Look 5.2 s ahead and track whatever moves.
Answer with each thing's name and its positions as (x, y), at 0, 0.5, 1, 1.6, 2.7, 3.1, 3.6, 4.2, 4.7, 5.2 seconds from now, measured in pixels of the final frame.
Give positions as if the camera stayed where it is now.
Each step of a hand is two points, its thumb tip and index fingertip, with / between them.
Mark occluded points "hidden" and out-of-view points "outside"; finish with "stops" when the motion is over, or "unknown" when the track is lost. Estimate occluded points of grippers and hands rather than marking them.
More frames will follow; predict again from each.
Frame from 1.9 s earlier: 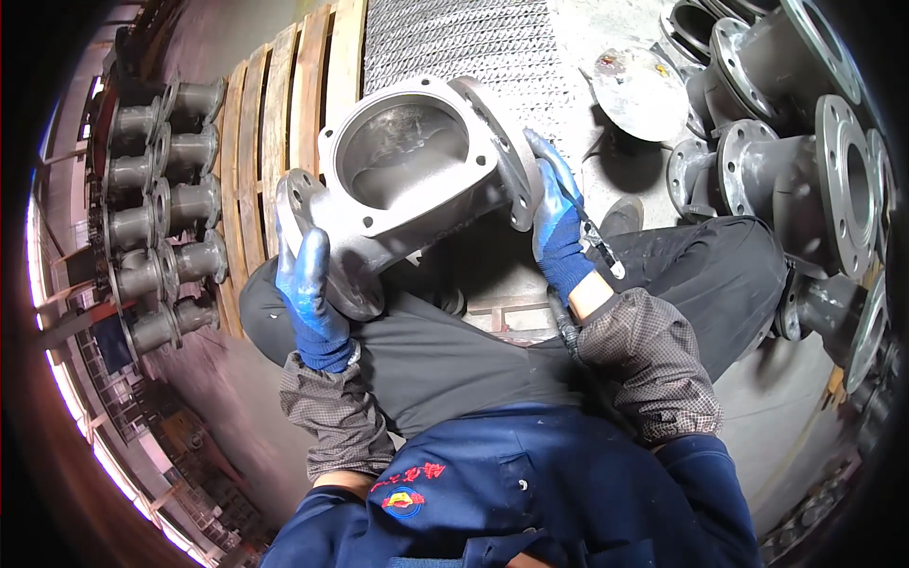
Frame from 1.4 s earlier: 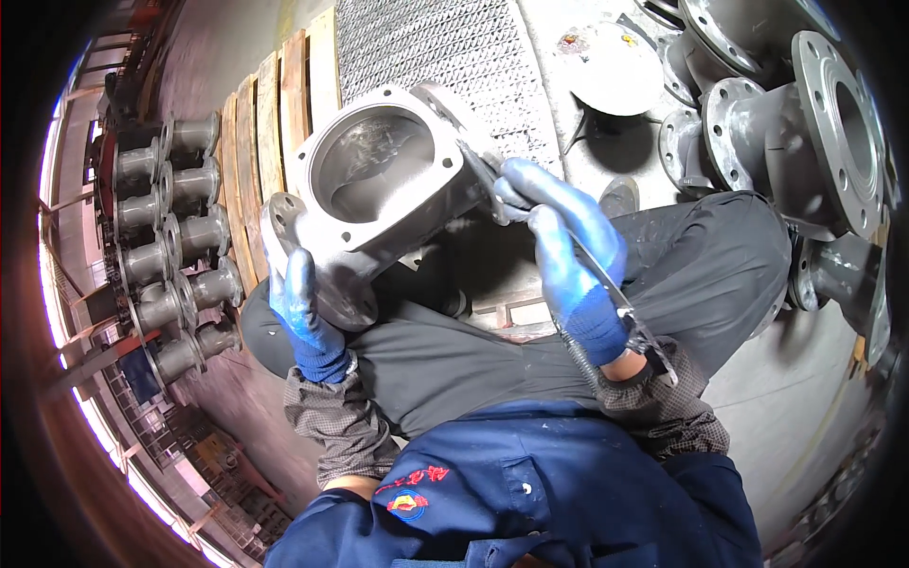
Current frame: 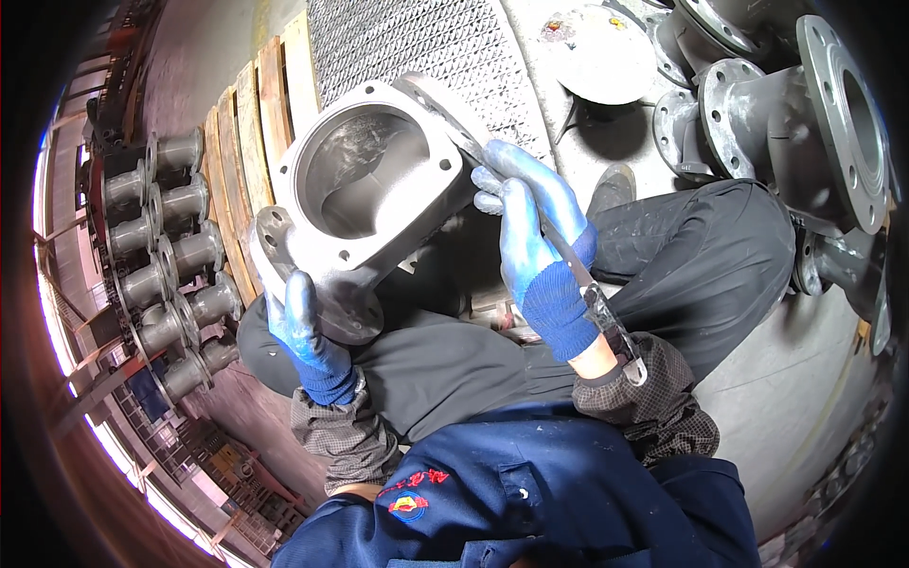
thin flat metal scraper blade: (560, 244) (562, 247) (569, 248) (665, 191) (691, 213) (561, 246) (540, 252) (513, 265) (571, 231) (555, 241)
right hand: (514, 185)/(502, 149) (509, 184)/(491, 149) (506, 190)/(489, 155) (647, 132)/(645, 108) (681, 165)/(654, 116) (528, 215)/(504, 171) (512, 212)/(483, 166) (494, 227)/(484, 186) (529, 172)/(516, 136) (518, 188)/(510, 149)

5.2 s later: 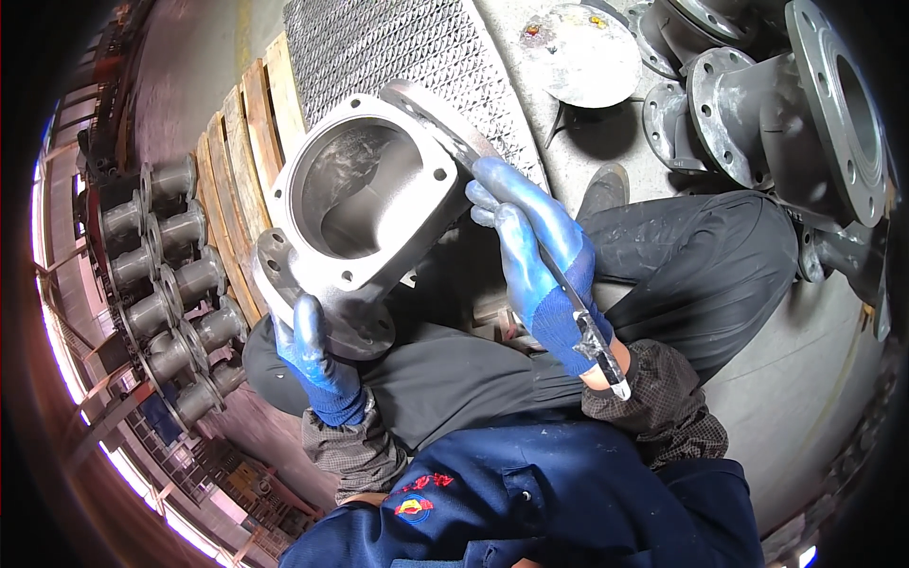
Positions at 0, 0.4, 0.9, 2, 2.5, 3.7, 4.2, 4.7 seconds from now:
thin flat metal scraper blade: (545, 260) (521, 284) (540, 255) (526, 276) (522, 281) (670, 190) (667, 189) (616, 300)
right hand: (505, 209)/(495, 169) (489, 232)/(466, 186) (496, 214)/(486, 171) (494, 214)/(470, 168) (495, 256)/(471, 203) (655, 159)/(653, 131) (649, 156)/(648, 125) (596, 292)/(588, 245)

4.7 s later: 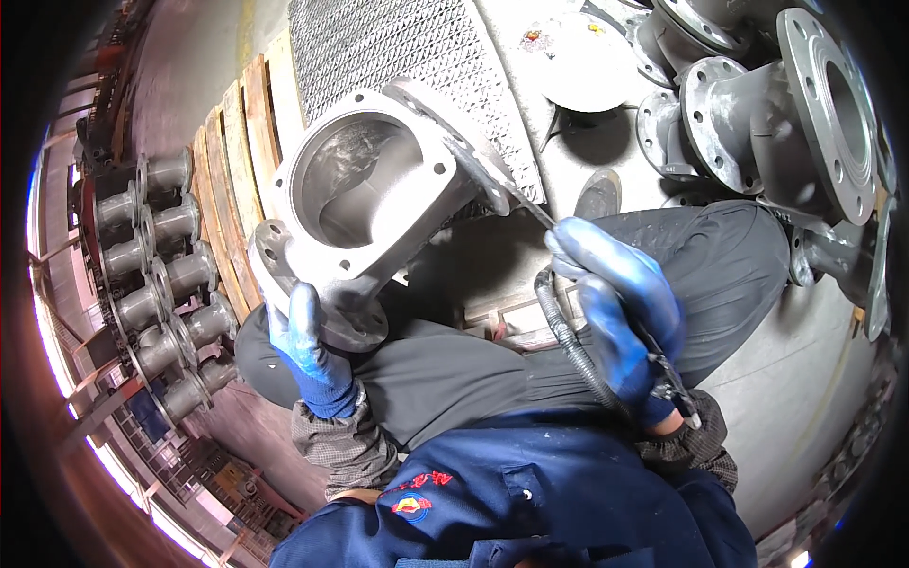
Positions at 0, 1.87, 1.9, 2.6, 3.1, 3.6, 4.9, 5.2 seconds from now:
thin flat metal scraper blade: (611, 291) (565, 265) (559, 268) (563, 250) (541, 269) (515, 274) (584, 218) (479, 214)
right hand: (591, 284)/(584, 237) (533, 230)/(523, 187) (528, 236)/(520, 193) (538, 221)/(525, 178) (512, 242)/(491, 197) (492, 247)/(474, 203) (534, 156)/(532, 104) (454, 173)/(455, 120)

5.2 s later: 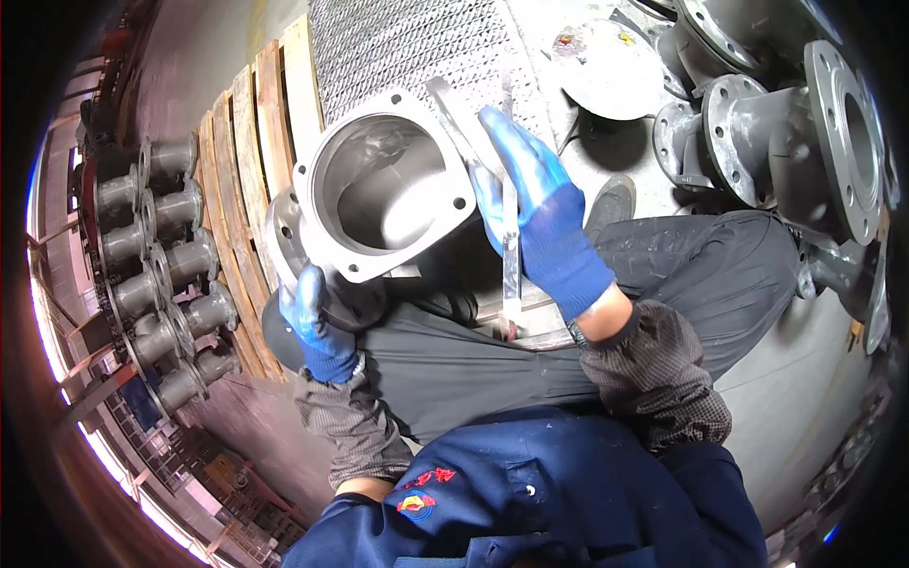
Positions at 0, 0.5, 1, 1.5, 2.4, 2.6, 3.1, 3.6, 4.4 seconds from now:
gray flanged metal valve body: (384, 203) (423, 175) stops
thin flat metal scraper blade: (510, 213) (591, 185) (592, 234) (598, 155) (705, 240) (692, 222) (750, 269) (735, 297) (606, 333)
pneumatic pencil grinder with ribbed hose: (569, 308) (569, 308) (569, 308) (569, 308) (580, 311) (603, 291) (611, 306) (678, 326) (559, 312)
left hand: (315, 282)/(307, 259) (340, 203)/(344, 181) (611, 82)/(548, 10) (552, 227)/(534, 180) (602, 280)/(583, 274) (590, 286)/(570, 288) (634, 312)/(656, 277) (609, 426)/(627, 401) (544, 290)/(596, 315)
right hand: (486, 171)/(492, 116) (552, 121)/(552, 89) (552, 163)/(542, 130) (576, 118)/(587, 88) (700, 192)/(667, 136) (680, 181)/(646, 153) (773, 223)/(704, 208) (643, 346)/(622, 327) (568, 347)/(532, 400)

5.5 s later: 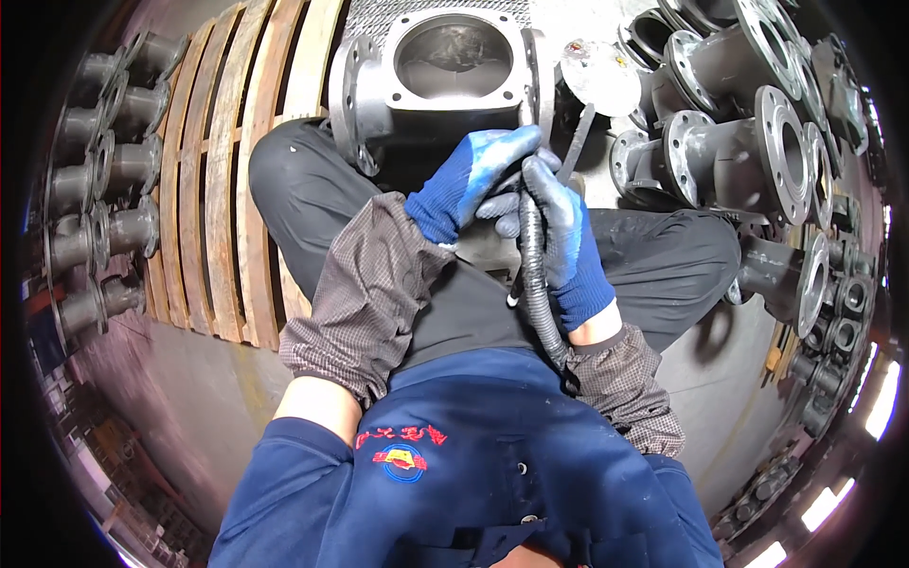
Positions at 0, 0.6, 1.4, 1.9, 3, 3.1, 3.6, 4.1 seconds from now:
thin flat metal scraper blade: (565, 170) (570, 143) (570, 150) (575, 148) (566, 163) (570, 157) (569, 159) (578, 171)
pneumatic pencil grinder with ribbed hose: (530, 177) (529, 156) (523, 165) (532, 161) (528, 186) (531, 171) (532, 181) (535, 179)
left hand: (532, 139)/(545, 162) (527, 138)/(539, 142) (530, 138)/(539, 157) (538, 153)/(550, 139) (528, 180)/(535, 155) (525, 170)/(533, 147) (528, 176)/(534, 157) (535, 164)/(548, 182)
right hand: (536, 163)/(511, 162) (540, 143)/(516, 144) (538, 147)/(508, 167) (536, 151)/(519, 152) (534, 167)/(505, 184) (550, 156)/(516, 167) (538, 165)/(511, 185) (549, 164)/(519, 183)

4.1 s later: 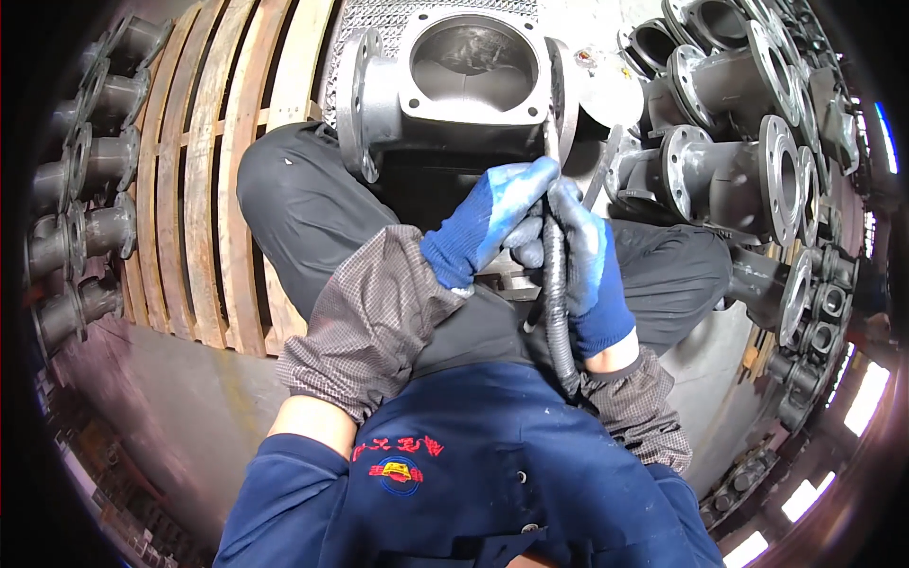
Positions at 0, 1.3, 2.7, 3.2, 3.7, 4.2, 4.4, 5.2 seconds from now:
gray flanged metal valve body: (462, 99) (451, 82) (422, 102) (469, 83) (456, 97) (491, 83) (479, 51) (394, 81)
thin flat metal scraper blade: (594, 192) (602, 78) (561, 125) (593, 117) (592, 95) (613, 106) (608, 123) (532, 107)
pneumatic pencil grinder with ribbed hose: (552, 199) (568, 101) (531, 162) (560, 146) (559, 138) (573, 138) (570, 150) (495, 181)
left hand: (551, 181)/(559, 198) (344, 19)/(380, 32) (313, 101)/(323, 54) (452, 119)/(412, 7) (423, 56)/outside (505, 42)/outside outside (287, 59)/(304, 17)
right hand: (566, 183)/(533, 200) (576, 63)/(552, 79) (540, 117)/(527, 111) (570, 107)/(555, 108) (564, 87)/(545, 102) (583, 96)/(559, 96) (587, 110)/(569, 108) (510, 105)/(487, 104)

